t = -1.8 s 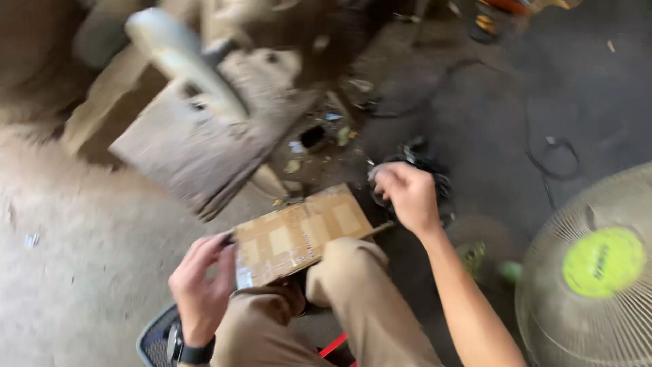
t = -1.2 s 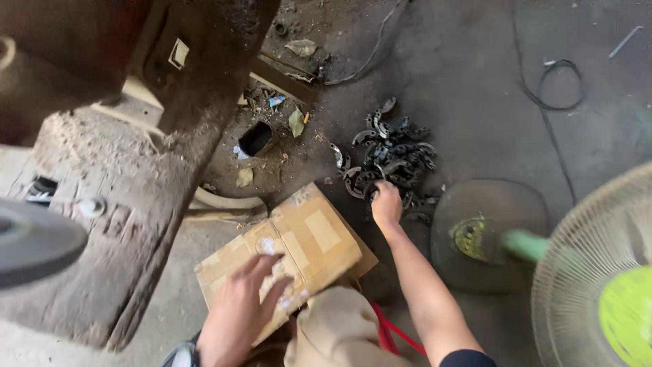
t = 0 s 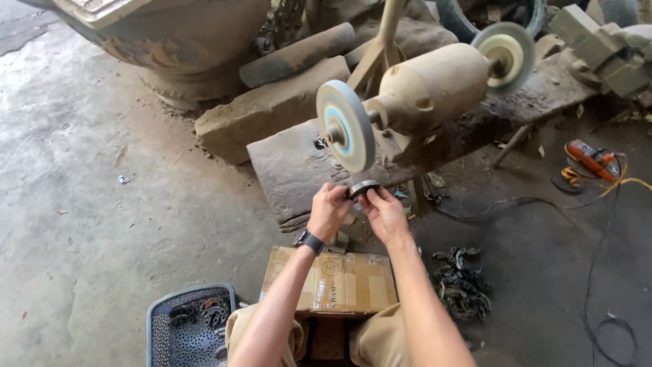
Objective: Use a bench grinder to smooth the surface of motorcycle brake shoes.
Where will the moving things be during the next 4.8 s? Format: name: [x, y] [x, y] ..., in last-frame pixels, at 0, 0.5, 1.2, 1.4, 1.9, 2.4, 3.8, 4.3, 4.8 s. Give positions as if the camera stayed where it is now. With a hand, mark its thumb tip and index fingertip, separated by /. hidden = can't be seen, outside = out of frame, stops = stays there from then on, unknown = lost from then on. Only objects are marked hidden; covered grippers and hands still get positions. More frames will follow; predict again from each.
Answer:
curved metal brake shoe: [363, 188] [350, 184] [346, 182] [346, 182] [344, 184] [341, 187] [347, 185] stops
left hand: [351, 201]/[348, 191] [342, 185]/[342, 182] [341, 183]/[339, 177] [342, 184]/[339, 179] [340, 186]/[337, 181] [337, 192]/[335, 187] [345, 188]/[341, 187] [343, 189]/[341, 186] [334, 191]/[331, 183]

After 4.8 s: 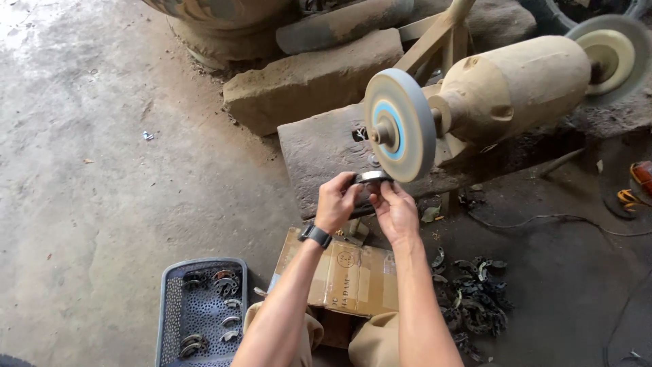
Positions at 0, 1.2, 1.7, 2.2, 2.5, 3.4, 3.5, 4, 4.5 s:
left hand: [359, 186]/[356, 177] [366, 188]/[363, 184] [371, 185]/[367, 179] [356, 192]/[353, 187] [369, 187]/[366, 180] [353, 188]/[353, 179] [348, 189]/[345, 181] [354, 192]/[353, 193] [354, 189]/[353, 183]
right hand: [388, 181]/[384, 176] [389, 181]/[388, 173] [392, 183]/[393, 175] [378, 178]/[375, 175] [393, 180]/[391, 174] [381, 176]/[377, 172] stops

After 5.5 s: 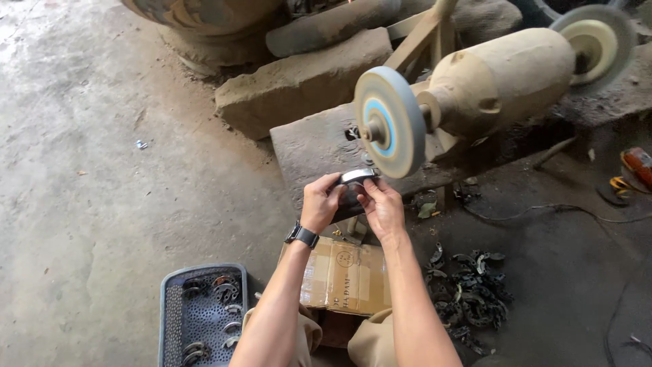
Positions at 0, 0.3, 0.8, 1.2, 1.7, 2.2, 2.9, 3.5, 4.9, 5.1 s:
curved metal brake shoe: [357, 176] [361, 174] [367, 173] [373, 172] [361, 175] [364, 172] [370, 172] [375, 180] stops
left hand: [342, 186]/[341, 174] [352, 186]/[350, 176] [355, 184]/[354, 175] [360, 182]/[358, 172] [345, 184]/[343, 173] [352, 184]/[348, 175] [354, 182]/[352, 171] [372, 188]/[370, 189] [380, 186]/[379, 183] [375, 188]/[374, 187]
right hand: [369, 180]/[365, 175] [377, 178]/[374, 173] [379, 177]/[377, 172] [386, 178]/[384, 171] [374, 181]/[371, 176] [376, 178]/[374, 174] [383, 178]/[380, 174] [395, 178]/[393, 173] [407, 176]/[405, 169] [398, 176]/[394, 172]

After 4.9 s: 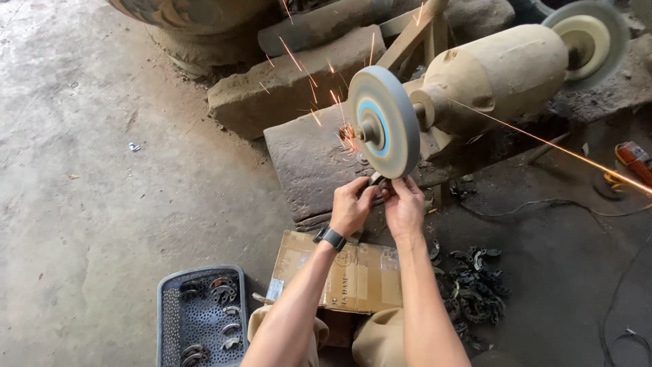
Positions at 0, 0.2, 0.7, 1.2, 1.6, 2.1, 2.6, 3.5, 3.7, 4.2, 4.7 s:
curved metal brake shoe: [377, 179] [373, 180] [372, 175] [384, 181] [386, 180] [367, 175] [384, 178] [376, 175] [366, 174] [361, 173] [355, 172]
left hand: [373, 186]/[372, 183] [369, 188]/[368, 187] [362, 187]/[361, 181] [384, 184]/[384, 182] [385, 181]/[385, 184] [355, 187]/[353, 177] [381, 182]/[380, 175] [371, 188]/[373, 189] [351, 186]/[349, 175] [351, 185]/[350, 179] [348, 181]/[346, 172]
right hand: [400, 175]/[398, 168] [391, 175]/[387, 172] [388, 175]/[386, 168] [406, 177]/[403, 169] [408, 174]/[405, 168] [382, 177]/[378, 172] [406, 175]/[401, 169] [394, 172]/[390, 167] [379, 177]/[376, 172] [377, 177]/[375, 171] [373, 176]/[372, 169]

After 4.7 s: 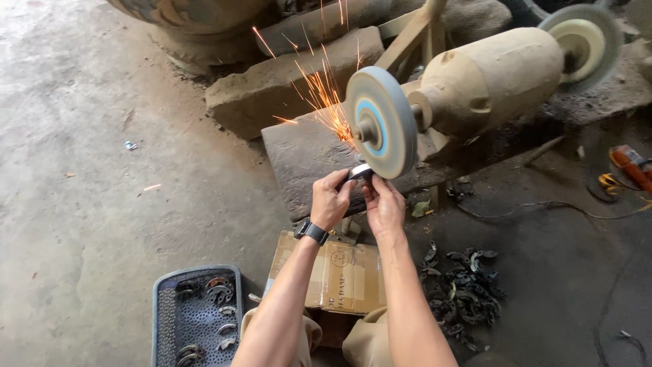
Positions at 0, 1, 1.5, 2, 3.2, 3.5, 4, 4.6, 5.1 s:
curved metal brake shoe: [360, 171] [361, 169] [356, 171] [360, 171] [386, 178] [390, 177] [372, 176] stops
left hand: [352, 181]/[351, 172] [350, 181]/[347, 173] [343, 184]/[340, 173] [348, 183]/[346, 174] [372, 175]/[371, 181] [377, 176]/[377, 177] [367, 189]/[368, 195] [362, 180]/[362, 169] [366, 181]/[366, 170]
right hand: [379, 176]/[377, 169] [376, 172]/[373, 168] [370, 175]/[365, 172] [374, 176]/[370, 173] [395, 185]/[391, 183] [402, 182]/[397, 179] [386, 175]/[383, 173] [390, 179]/[386, 173] [391, 177]/[387, 170]

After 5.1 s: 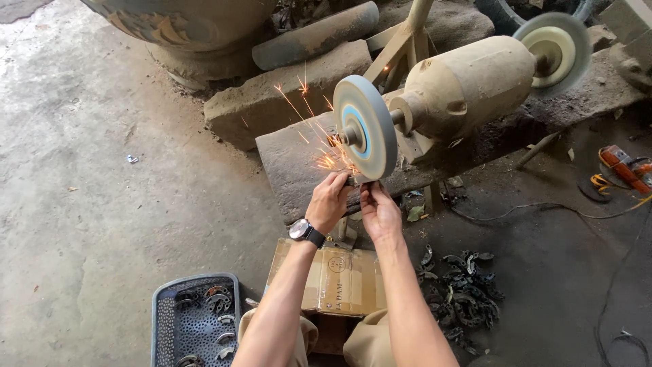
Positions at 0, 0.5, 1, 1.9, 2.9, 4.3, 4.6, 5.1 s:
curved metal brake shoe: [360, 180] [336, 190] [304, 229] [221, 296] hidden hidden hidden hidden
curved metal brake shoe: hidden hidden hidden hidden hidden [472, 266] [461, 237] [364, 198]
left hand: [350, 187]/[349, 177] [324, 206]/[321, 198] [302, 258]/[304, 239] [233, 299]/[228, 302] [274, 247]/[276, 235] [415, 275]/[409, 266] [398, 250]/[389, 246] [350, 210]/[349, 196]
right hand: [376, 183]/[373, 177] [352, 189]/[348, 185] [312, 215]/[303, 217] [295, 253]/[292, 244] [316, 265]/[317, 255] [469, 267]/[468, 262] [451, 241]/[457, 234] [377, 202]/[374, 196]

